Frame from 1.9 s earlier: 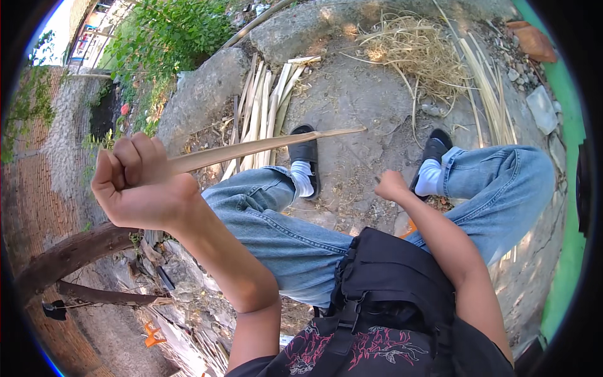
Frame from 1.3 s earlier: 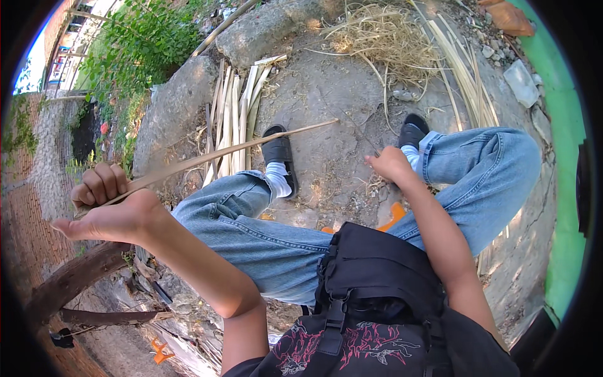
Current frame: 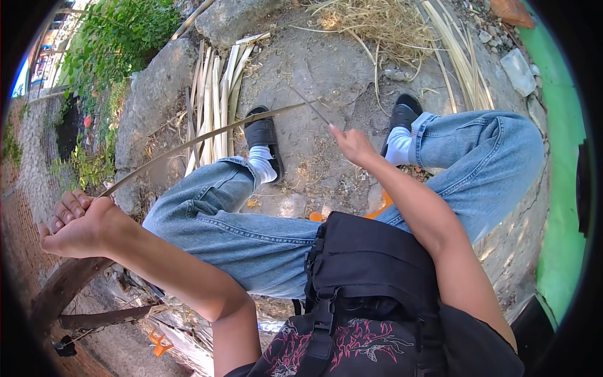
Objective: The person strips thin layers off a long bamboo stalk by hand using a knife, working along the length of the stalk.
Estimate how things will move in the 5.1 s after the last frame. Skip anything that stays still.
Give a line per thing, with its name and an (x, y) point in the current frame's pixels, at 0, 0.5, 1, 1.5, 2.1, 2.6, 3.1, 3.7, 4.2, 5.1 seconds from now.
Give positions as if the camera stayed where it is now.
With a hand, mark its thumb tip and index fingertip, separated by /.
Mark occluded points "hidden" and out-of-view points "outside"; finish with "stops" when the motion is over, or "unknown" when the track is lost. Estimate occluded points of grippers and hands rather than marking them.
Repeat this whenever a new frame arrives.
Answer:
long bamboo strip: (207, 136) (210, 138) (205, 141) (207, 139) (210, 138) (209, 138) (200, 143) (186, 142) (183, 143) (190, 136)
knife with wooden handle: (316, 110) (336, 115) (331, 115) (313, 115) (307, 116) (332, 117) (296, 114) (296, 112) (280, 115) (295, 99)
left hand: (43, 221)/(62, 226) (46, 213)/(62, 222) (47, 216)/(63, 224) (47, 219)/(63, 223) (46, 216)/(64, 221) (43, 213)/(62, 217) (40, 217)/(61, 221) (34, 247)/(57, 251) (39, 221)/(67, 242) (38, 221)/(64, 248)
right hand: (334, 125)/(348, 143) (342, 127)/(355, 143) (339, 131)/(354, 145) (341, 134)/(355, 148) (336, 135)/(351, 149) (343, 133)/(356, 152) (324, 133)/(339, 154) (314, 127)/(333, 147) (295, 127)/(310, 142) (309, 108)/(324, 125)

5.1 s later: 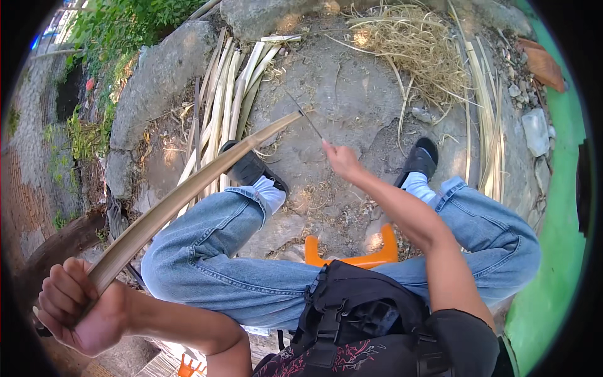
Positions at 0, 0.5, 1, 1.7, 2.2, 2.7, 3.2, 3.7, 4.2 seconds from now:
long bamboo strip: (193, 185) (186, 191) (194, 185) (187, 185) (180, 183) (185, 178) (188, 172) (192, 168) (180, 173)
knife with wooden handle: (310, 122) (289, 147) (325, 133) (330, 137) (303, 136) (284, 142) (325, 132) (331, 129) (334, 131)
left hand: (40, 306)/(70, 319) (43, 313)/(72, 325) (39, 298)/(70, 316) (36, 286)/(66, 311) unknown
right hand: (324, 136)/(335, 154) (309, 167)/(325, 175) (332, 160)/(335, 160) (335, 163)/(340, 162) (319, 170)/(325, 170) (321, 166)/(324, 164) (339, 163)/(341, 161) (341, 159)/(344, 157) (351, 155)/(354, 153)

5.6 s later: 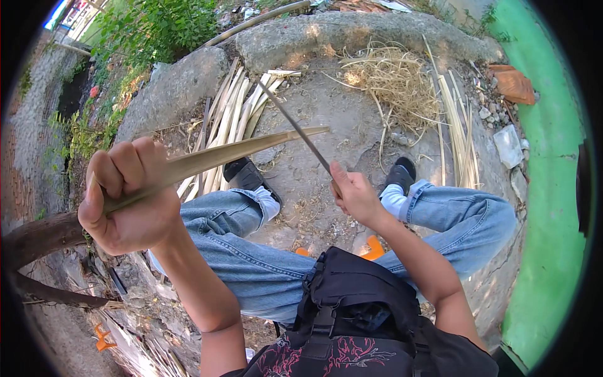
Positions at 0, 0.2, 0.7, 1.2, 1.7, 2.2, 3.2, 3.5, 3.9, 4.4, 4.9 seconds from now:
long bamboo strip: (221, 155) (240, 156) (249, 152) (248, 146) (246, 148) (243, 151) (204, 162) (214, 167) (242, 160) (238, 141) (241, 155)
knife with wooden handle: (303, 136) (313, 157) (332, 159) (293, 150) (306, 154) (278, 142) (312, 150) (320, 148) (332, 155) (306, 146) (307, 159)
left hand: (90, 192)/(115, 195) (102, 200)/(124, 200) (48, 233)/(116, 194) (61, 179)/(115, 203) (76, 171)/(111, 205) (67, 179)/(107, 212) (74, 180)/(130, 207) (82, 184)/(142, 218) (71, 190)/(132, 221) (54, 186)/(112, 192) (57, 202)/(114, 205)
right hand: (333, 163)/(342, 197) (329, 176)/(340, 203) (348, 174)/(361, 203) (323, 186)/(334, 211) (323, 178)/(330, 206) (318, 177)/(324, 202) (329, 196)/(335, 197) (340, 190)/(345, 192) (334, 189)/(343, 190) (325, 189)/(332, 190) (319, 202)/(325, 202)

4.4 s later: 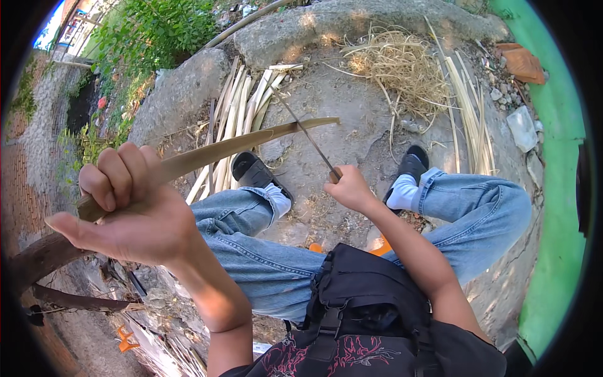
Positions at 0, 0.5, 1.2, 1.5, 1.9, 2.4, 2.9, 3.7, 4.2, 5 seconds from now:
long bamboo strip: (221, 149) (230, 162) (219, 137) (224, 143) (222, 149) (231, 145) (230, 153) (232, 149) (228, 152) (237, 148)
knife with wooden handle: (311, 140) (312, 154) (317, 143) (310, 150) (288, 146) (307, 144) (276, 150) (306, 150) (309, 153) (292, 144)
left hand: (60, 211)/(110, 210) (64, 224)/(114, 220) (54, 193)/(99, 177) (61, 200)/(100, 205) (70, 198)/(105, 210) (68, 211)/(102, 201) (71, 231)/(106, 222) (73, 220)/(103, 214) (73, 215)/(99, 215) (69, 231)/(106, 227)
right hand: (333, 183)/(340, 183) (327, 197)/(334, 196) (326, 185)/(337, 189) (324, 189)/(333, 193) (322, 193)/(329, 194) (322, 184)/(330, 186) (318, 193)/(325, 193) (323, 192)/(331, 193) stops

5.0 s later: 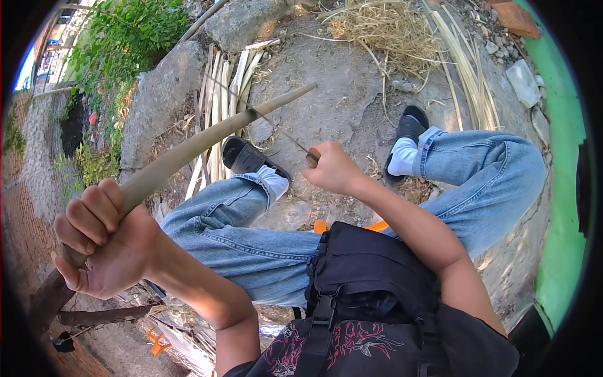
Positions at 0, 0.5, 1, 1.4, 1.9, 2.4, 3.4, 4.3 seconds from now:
long bamboo strip: (196, 144) (196, 140) (214, 143) (241, 145) (222, 157) (214, 168) (247, 148) (250, 29)
knife with wooden handle: (271, 123) (316, 117) (334, 74) (363, 54) (358, 65) (331, 83) (451, 54) (394, 72)
left hand: (57, 262)/(89, 250) (57, 256)/(85, 244) (71, 253)/(84, 252) (70, 249)/(85, 254) (69, 257)/(86, 261) (71, 246)/(85, 250) (94, 256)/(89, 227) (278, 95)/(264, 79)
right hand: (312, 168)/(318, 166) (330, 151)/(339, 153) (313, 122)/(339, 138) (318, 120)/(340, 136) (329, 108)/(343, 130) (330, 115)/(354, 114) (421, 76)/(427, 81) (354, 112)/(372, 113)

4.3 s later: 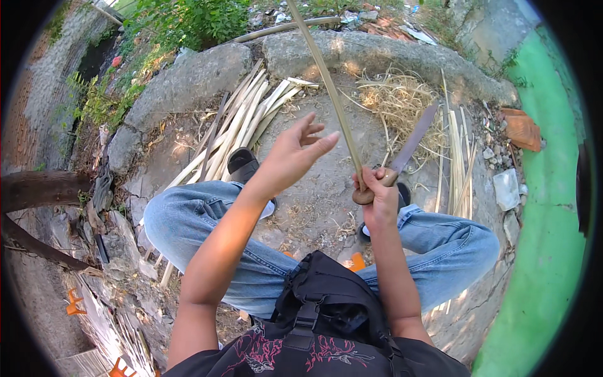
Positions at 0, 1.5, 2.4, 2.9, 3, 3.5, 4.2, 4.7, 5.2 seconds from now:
long bamboo strip: (323, 71) (286, 187) (278, 193) (292, 171) (290, 168) (289, 163) (274, 152) (274, 159) (278, 162)
knife with wooden handle: (407, 151) (360, 131) (299, 153) (284, 149) (258, 151) (313, 164) (291, 149) (299, 156) (301, 158)
left hand: (329, 132)/(317, 115) (171, 331)/(194, 245) (101, 237)/(205, 208) (111, 166)/(168, 187) (104, 158)/(163, 180) (101, 138)/(159, 152) (117, 120)/(143, 161) (133, 115)/(149, 155) (140, 109)/(151, 152)
right hand: (367, 169)/(379, 175) (325, 154)/(333, 156) (327, 186)/(319, 216) (311, 199)/(307, 223) (307, 201)/(304, 225) (321, 188)/(319, 214) (312, 185)/(313, 208) stops

